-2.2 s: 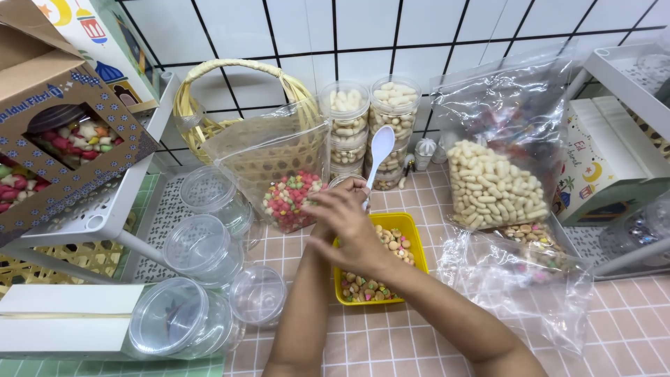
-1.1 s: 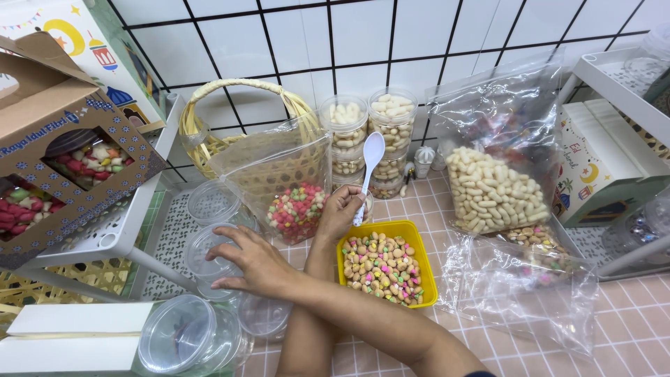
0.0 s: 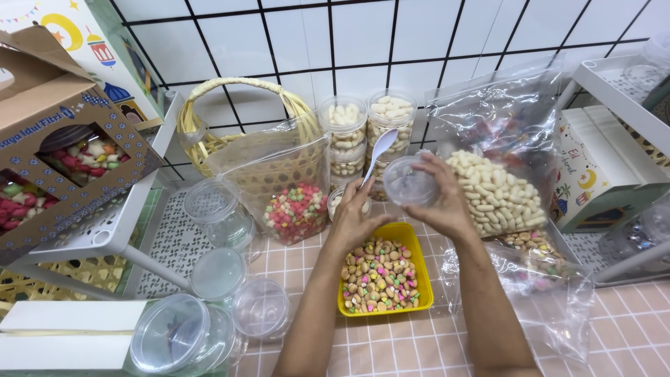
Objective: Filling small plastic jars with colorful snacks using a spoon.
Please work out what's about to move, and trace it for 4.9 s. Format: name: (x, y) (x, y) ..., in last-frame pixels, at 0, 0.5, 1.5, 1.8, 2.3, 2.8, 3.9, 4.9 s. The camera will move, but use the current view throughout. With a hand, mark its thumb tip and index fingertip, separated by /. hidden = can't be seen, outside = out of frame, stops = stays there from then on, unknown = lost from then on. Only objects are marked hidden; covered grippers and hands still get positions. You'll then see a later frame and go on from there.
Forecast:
white plastic spoon: (377, 154) (371, 149) (394, 167) (407, 171) (443, 153) (407, 169) (420, 171) (400, 184)
small clear plastic jar: (410, 188) (386, 205) (393, 220) (399, 226) (384, 210) (390, 202) (352, 193) (351, 191)
clear round jar lid: (411, 181) (389, 197) (395, 212) (403, 218) (384, 200) (395, 195) (415, 186) hidden
left hand: (390, 223)/(374, 178) (395, 234)/(370, 179) (393, 252)/(386, 195) (396, 255)/(394, 200) (382, 240)/(374, 183) (400, 230)/(374, 170) (327, 181)/(342, 165) (327, 182)/(340, 168)
right hand: (405, 211)/(412, 167) (413, 202)/(404, 162) (396, 202)/(386, 203) (399, 192)/(390, 189) (440, 166)/(435, 164) (379, 222)/(406, 198) (399, 202)/(410, 193) (402, 228)/(415, 215)

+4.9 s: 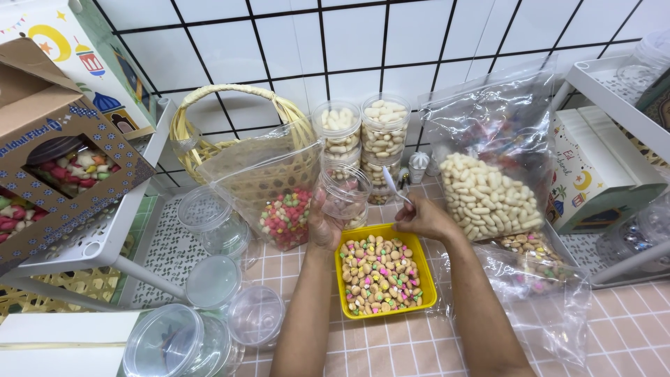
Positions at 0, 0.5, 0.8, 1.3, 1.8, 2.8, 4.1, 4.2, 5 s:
white plastic spoon: (395, 187) (398, 186) (401, 185) (397, 195) (395, 179) (414, 174) (392, 179) (391, 179) (404, 172)
small clear plastic jar: (344, 196) (350, 196) (347, 195) (362, 202) (343, 196) (357, 198) (354, 202) stops
small jar of white snacks: (341, 208) (341, 208) (341, 208) (341, 208) (341, 208) (367, 209) (388, 204) (386, 202) (407, 189)
left hand: (320, 188)/(334, 173) (328, 184)/(349, 185) (327, 178)/(334, 163) (351, 206)/(347, 182) (325, 189)/(324, 170) (343, 184)/(337, 178) (329, 180)/(358, 193) (329, 178)/(360, 190) (331, 185)/(341, 178)
right hand: (397, 232)/(410, 218) (405, 230)/(414, 215) (401, 226)/(414, 215) (409, 231)/(416, 220) (385, 219)/(397, 211) (420, 199)/(420, 198) (376, 226)/(398, 189) (374, 225)/(396, 205) (394, 205)/(412, 196)

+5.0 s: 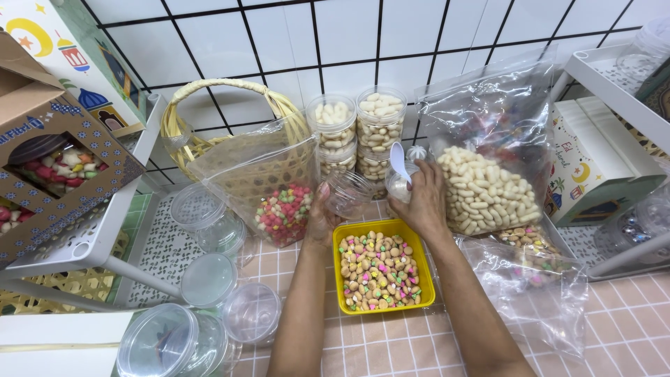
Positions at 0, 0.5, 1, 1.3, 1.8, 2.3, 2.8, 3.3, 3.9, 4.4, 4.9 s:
white plastic spoon: (401, 167) (379, 185) (401, 172) (391, 177) (395, 176) (385, 182) (395, 182) (392, 175) (405, 216) (392, 210) (409, 211)
small clear plastic jar: (347, 196) (346, 198) (349, 199) (347, 199) (350, 198) (351, 195) (350, 196) (349, 194) (347, 194) (352, 202) (359, 205)
clear round jar lid: hidden (438, 200) (416, 181) (414, 179) (415, 172) stops
yellow tray of colorful snacks: (382, 267) (382, 267) (382, 267) (382, 267) (382, 267) (380, 254) (376, 249) stops
left hand: (327, 181)/(337, 173) (326, 185)/(343, 170) (329, 186)/(345, 171) (330, 186)/(343, 173) (331, 186)/(341, 171) (340, 196)/(335, 171) (341, 196)/(337, 173) (340, 196)/(332, 173) (338, 196)/(333, 174) (341, 196)/(343, 176) (353, 200)/(348, 183)
right hand: (391, 200)/(409, 191) (387, 225)/(395, 215) (399, 210)/(412, 201) (397, 216)/(407, 201) (394, 214)/(405, 209) (387, 218)/(397, 211) (402, 218)/(410, 210) (391, 208)/(403, 203) (430, 225)/(423, 209) (411, 190)/(404, 186) (429, 178)/(417, 178)

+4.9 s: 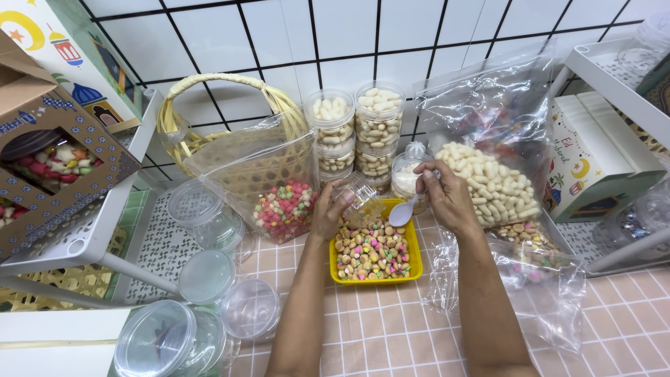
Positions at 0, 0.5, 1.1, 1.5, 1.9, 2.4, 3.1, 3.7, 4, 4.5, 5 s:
white plastic spoon: (408, 206) (397, 208) (396, 208) (399, 212) (390, 218) (387, 220) (394, 191) (378, 189) (381, 179) (413, 203) (388, 207)
left hand: (352, 196)/(347, 179) (347, 192)/(342, 178) (345, 193)/(339, 178) (344, 195)/(338, 176) (353, 207)/(331, 171) (346, 207)/(329, 176) (354, 213)/(330, 172) (366, 224)/(343, 172) (369, 224)/(345, 173) (369, 222)/(336, 160) (368, 220)/(334, 164)
right hand: (429, 174)/(416, 173) (416, 174)/(404, 176) (413, 173)/(404, 175) (421, 172)/(414, 173) (396, 187)/(389, 190) (413, 175)/(406, 176) (443, 160)/(438, 157) (423, 165)/(412, 165) (413, 173)/(403, 165) (436, 163)/(425, 164) (410, 179)/(399, 181)

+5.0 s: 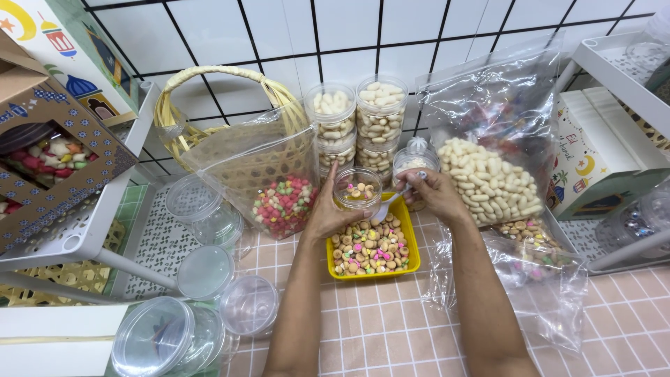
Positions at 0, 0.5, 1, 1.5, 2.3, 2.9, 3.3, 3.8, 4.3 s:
white plastic spoon: (388, 203) (391, 206) (395, 208) (395, 198) (388, 224) (386, 225) (389, 217) (384, 187) (374, 185)
right hand: (411, 175)/(400, 177) (413, 173)/(403, 180) (414, 170)/(406, 177) (406, 172)/(398, 176) (397, 182)/(391, 191) (399, 182)/(392, 187) (416, 170)/(407, 173) (435, 158)/(425, 158) (400, 171)/(390, 171)

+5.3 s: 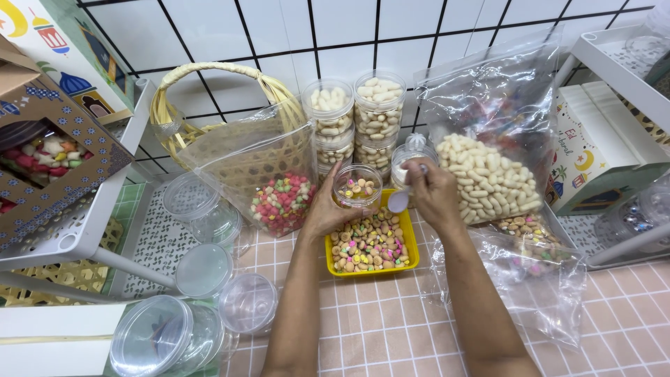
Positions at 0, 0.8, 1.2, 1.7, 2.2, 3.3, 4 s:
white plastic spoon: (404, 194) (398, 204) (390, 208) (386, 211) (384, 224) (383, 184) (380, 178)
right hand: (412, 163)/(402, 171) (407, 166)/(397, 176) (408, 164)/(397, 176) (401, 168)/(392, 180) (394, 180)/(389, 190) (436, 153)/(424, 155) (417, 160)/(403, 162)

